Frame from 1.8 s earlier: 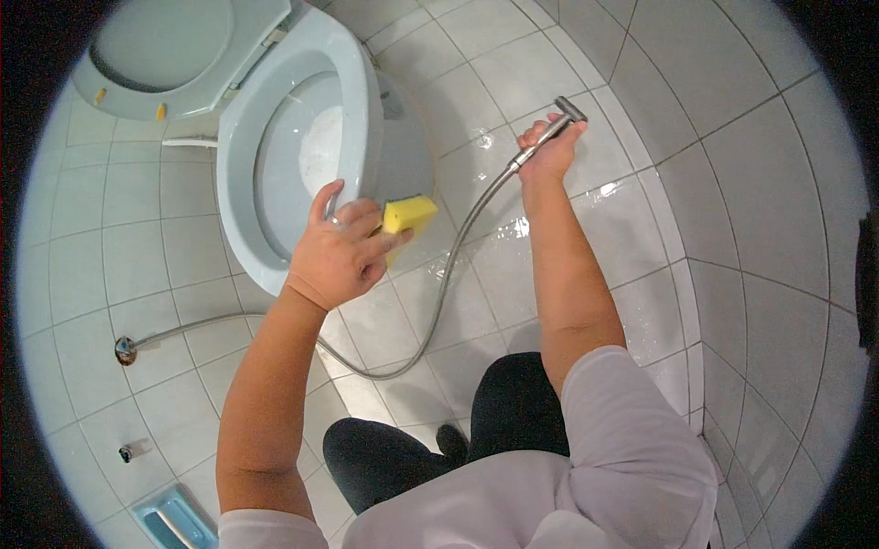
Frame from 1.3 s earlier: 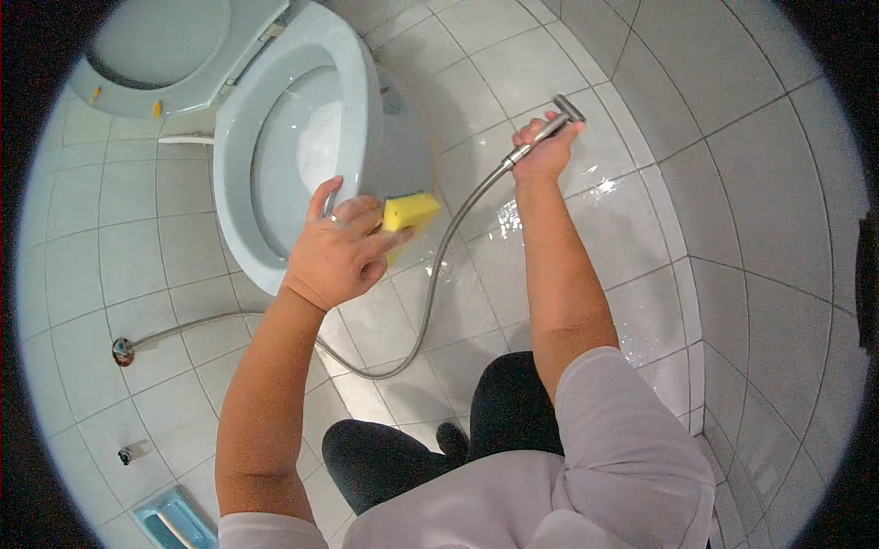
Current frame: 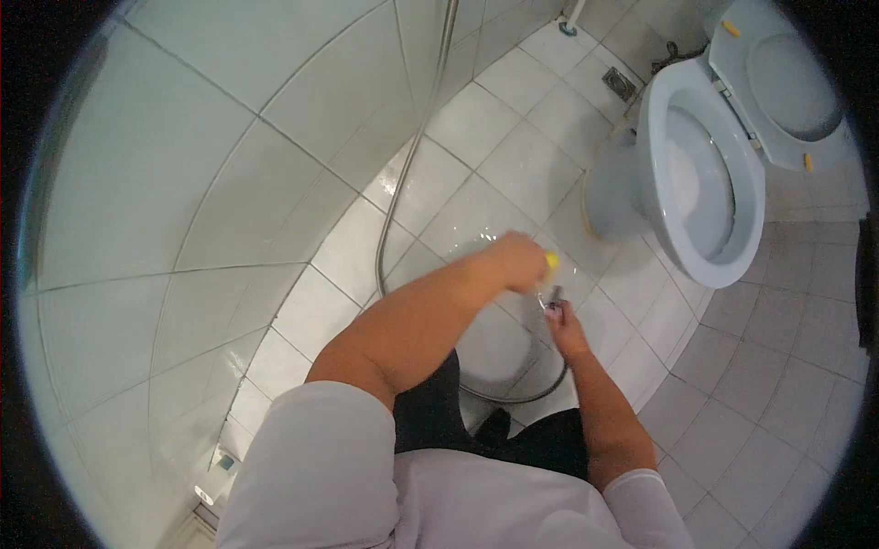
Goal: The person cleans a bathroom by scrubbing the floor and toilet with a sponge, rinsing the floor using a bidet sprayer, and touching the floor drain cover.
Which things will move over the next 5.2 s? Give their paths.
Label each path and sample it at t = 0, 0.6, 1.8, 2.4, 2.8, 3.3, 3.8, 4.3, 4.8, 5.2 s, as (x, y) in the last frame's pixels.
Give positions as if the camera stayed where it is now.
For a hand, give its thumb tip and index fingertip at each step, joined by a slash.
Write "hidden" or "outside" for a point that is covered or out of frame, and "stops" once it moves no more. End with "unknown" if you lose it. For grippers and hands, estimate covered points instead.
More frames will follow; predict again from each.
yellow sponge: (551, 261) hidden (483, 186) (492, 191) (503, 184) (461, 151) (450, 140) (455, 139) (470, 144) (474, 151)
chrome bidet sprayer with hose: (555, 301) (516, 263) (513, 316) (484, 296) (478, 274) (489, 253) (488, 237) (478, 247) (527, 302) (708, 381)
left hand: (525, 277)/(531, 272) (468, 249)/(468, 238) (480, 208)/(478, 206) (485, 211)/(483, 209) (495, 202)/(496, 196) (467, 167)/(467, 164) (453, 165)/(459, 144) (460, 164)/(466, 146) (471, 173)/(480, 149) (473, 173)/(479, 164)
right hand: (548, 309)/(556, 301) (506, 271)/(522, 259) (510, 326)/(520, 312) (484, 311)/(488, 291) (469, 275)/(475, 259) (490, 257)/(500, 241) (485, 252)/(497, 232) (476, 266)/(484, 246) (522, 311)/(533, 305) (723, 374)/(715, 374)

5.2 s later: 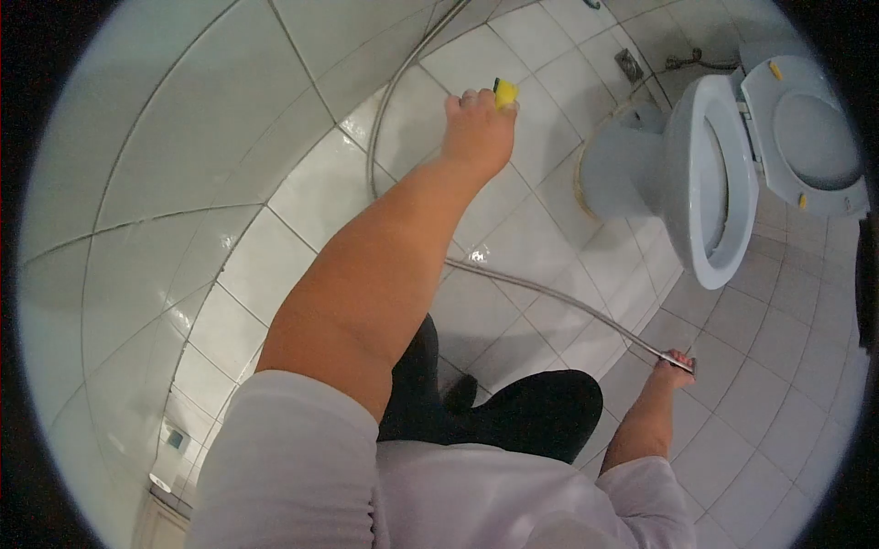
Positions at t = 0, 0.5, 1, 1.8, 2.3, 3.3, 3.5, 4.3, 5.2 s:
yellow sponge: (505, 93) (514, 103) (511, 100) (488, 96) (489, 94) (482, 79) (477, 75) (485, 76) (486, 82)
chrome bidet sprayer with hose: (680, 364) (698, 355) (699, 354) (519, 244) (483, 271) (498, 191) (498, 188) (519, 268) (519, 217)
left hand: (500, 118)/(506, 109) (512, 126)/(514, 121) (510, 124)/(512, 119) (487, 118)/(489, 113) (487, 117)/(493, 110) (485, 98)/(484, 91) (478, 98)/(480, 86) (483, 106)/(494, 80) (485, 110)/(494, 86)
right hand: (694, 359)/(687, 358) (715, 362)/(706, 346) (716, 366)/(707, 342) (515, 254)/(525, 241) (487, 282)/(494, 257) (495, 209)/(508, 186) (495, 205)/(506, 183) (517, 281)/(526, 262) (516, 234)/(525, 212)

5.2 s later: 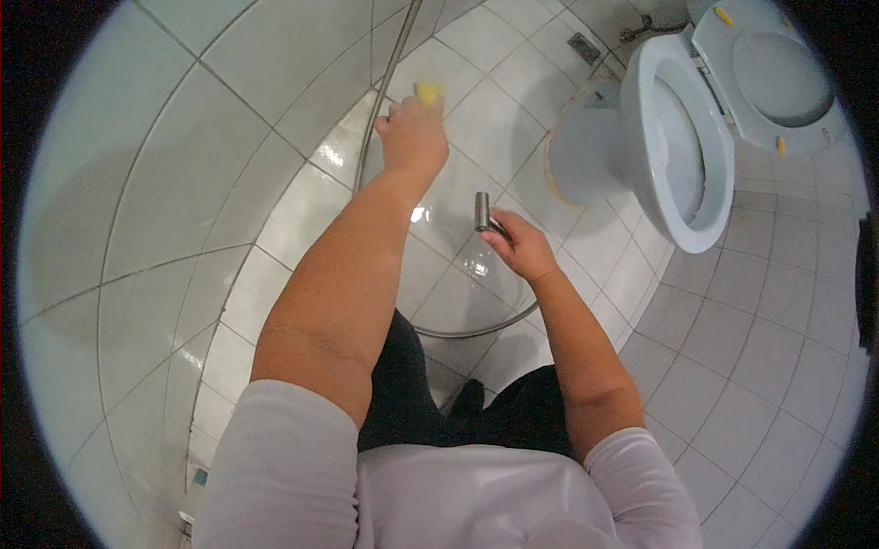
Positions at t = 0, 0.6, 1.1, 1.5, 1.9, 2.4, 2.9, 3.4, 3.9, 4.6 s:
yellow sponge: (427, 95) (424, 93) (427, 95) (419, 95) (421, 95) (424, 95) (426, 96) (422, 93) (423, 97) (453, 121)
chrome bidet sprayer with hose: (485, 217) (518, 202) (501, 200) (491, 158) (510, 199) (541, 235) (428, 261) (486, 238) (595, 285) (575, 280)
left hand: (431, 121)/(436, 97) (427, 121)/(433, 93) (428, 120)/(435, 99) (423, 121)/(427, 103) (425, 123)/(431, 96) (427, 122)/(433, 97) (429, 123)/(434, 98) (426, 121)/(434, 91) (426, 126)/(433, 98) (444, 148)/(455, 124)
right hand: (483, 233)/(491, 211) (515, 215)/(526, 196) (499, 215)/(509, 192) (490, 175)/(499, 153) (507, 213)/(518, 193) (532, 250)/(543, 232) (440, 280)/(441, 257) (486, 250)/(496, 232) (582, 277)/(584, 281) (567, 280)/(579, 276)

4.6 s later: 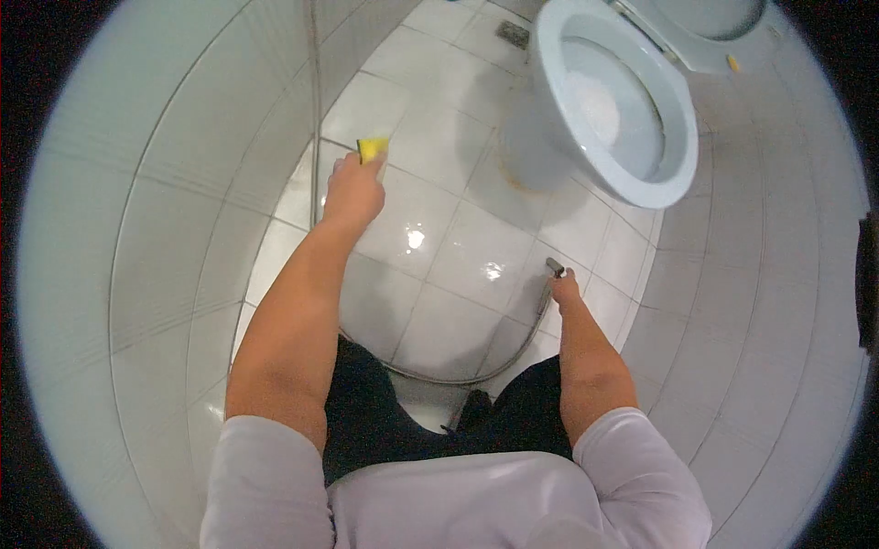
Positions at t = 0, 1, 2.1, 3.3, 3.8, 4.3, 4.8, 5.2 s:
yellow sponge: (372, 150) (459, 180) (431, 197) (422, 191) (422, 187) (422, 185) stops
chrome bidet sprayer with hose: (556, 269) (547, 245) (657, 264) (698, 172) (710, 148) (664, 129) (639, 97) (609, 105)
left hand: (369, 176)/(376, 152) (447, 191)/(465, 151) (428, 209)/(438, 181) (421, 205)/(430, 175) (422, 204)/(432, 172) (422, 203)/(429, 167) (417, 200)/(425, 167) (420, 194)/(427, 161)
right hand: (548, 271)/(561, 265) (527, 252)/(539, 254) (641, 244)/(638, 263) (686, 152)/(677, 169) (698, 126)/(697, 143) (649, 111)/(648, 131) (628, 81)/(634, 104) (592, 95)/(600, 113)

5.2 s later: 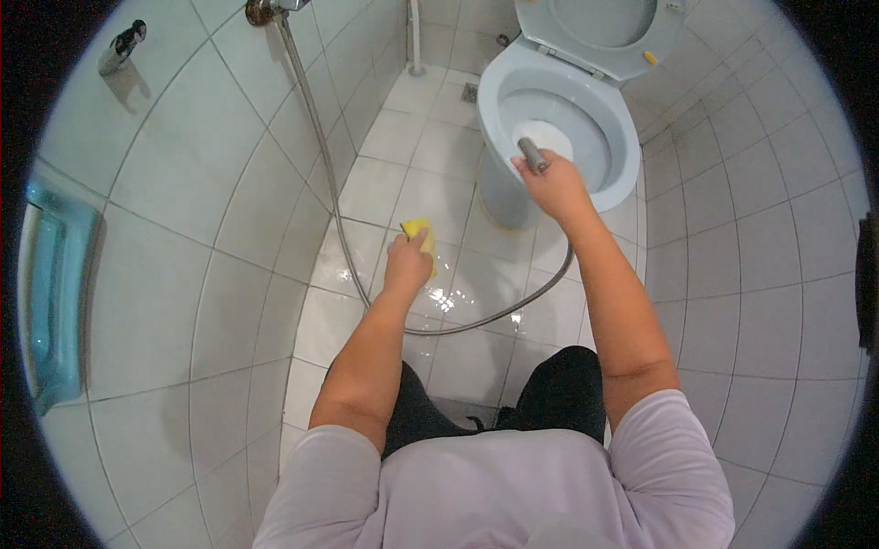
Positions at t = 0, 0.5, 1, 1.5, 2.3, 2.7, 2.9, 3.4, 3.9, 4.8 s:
yellow sponge: (419, 240) (417, 239) (425, 233) (423, 236) (424, 234) (428, 235) (428, 235) (422, 231) (435, 226) (440, 232)
chrome bidet sprayer with hose: (533, 156) (538, 223) (560, 243) (557, 256) (650, 169) (599, 190) (631, 203) (647, 192) (642, 207) (565, 248)
left hand: (422, 251)/(423, 225) (421, 251)/(423, 228) (428, 250)/(430, 227) (425, 249)/(428, 227) (425, 247)/(429, 224) (429, 248)/(432, 225) (428, 247)/(431, 224) (423, 243)/(426, 221) (438, 248)/(441, 228) (442, 255)/(449, 244)
right hand: (515, 155)/(531, 162) (521, 219)/(537, 223) (543, 237)/(555, 244) (541, 250)/(554, 255) (631, 161)/(642, 185) (584, 189)/(594, 197) (613, 202)/(626, 219) (624, 191)/(640, 209) (618, 205)/(635, 218) (545, 248)/(557, 255)

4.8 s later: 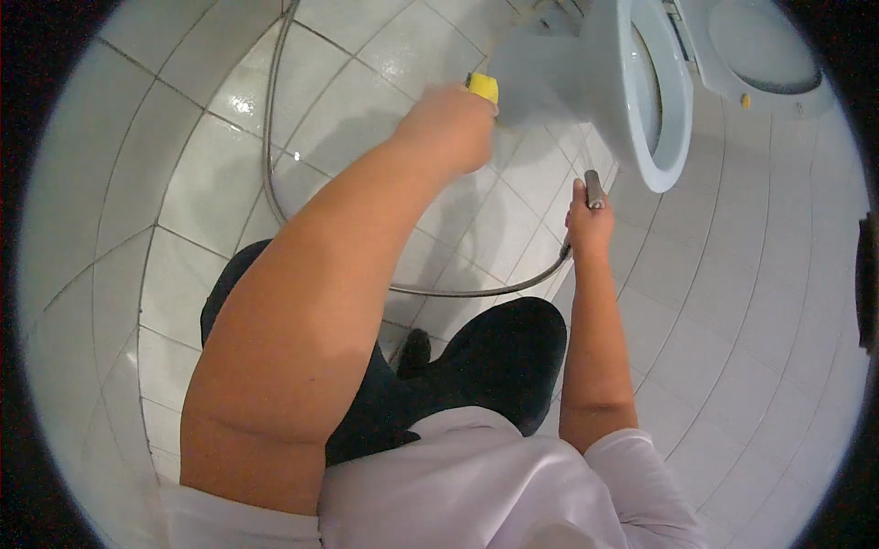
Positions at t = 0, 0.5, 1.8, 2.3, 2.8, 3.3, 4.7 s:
yellow sponge: (482, 91) (468, 80) (485, 88) (463, 112) (451, 129) (426, 159) (702, 138)
chrome bidet sprayer with hose: (593, 192) (555, 191) (572, 163) (600, 237) (536, 234) (516, 218) (676, 210)
left hand: (470, 126)/(481, 113) (460, 119)/(466, 106) (477, 126)/(487, 108) (456, 120)/(474, 94) (447, 131)/(465, 106) (417, 162)/(439, 134) (630, 21)/outside
right hand: (572, 179)/(575, 192) (538, 185)/(549, 195) (559, 150)/(565, 163) (597, 226)/(595, 231) (534, 234)/(541, 235) (519, 224)/(528, 216) (694, 140)/(718, 142)

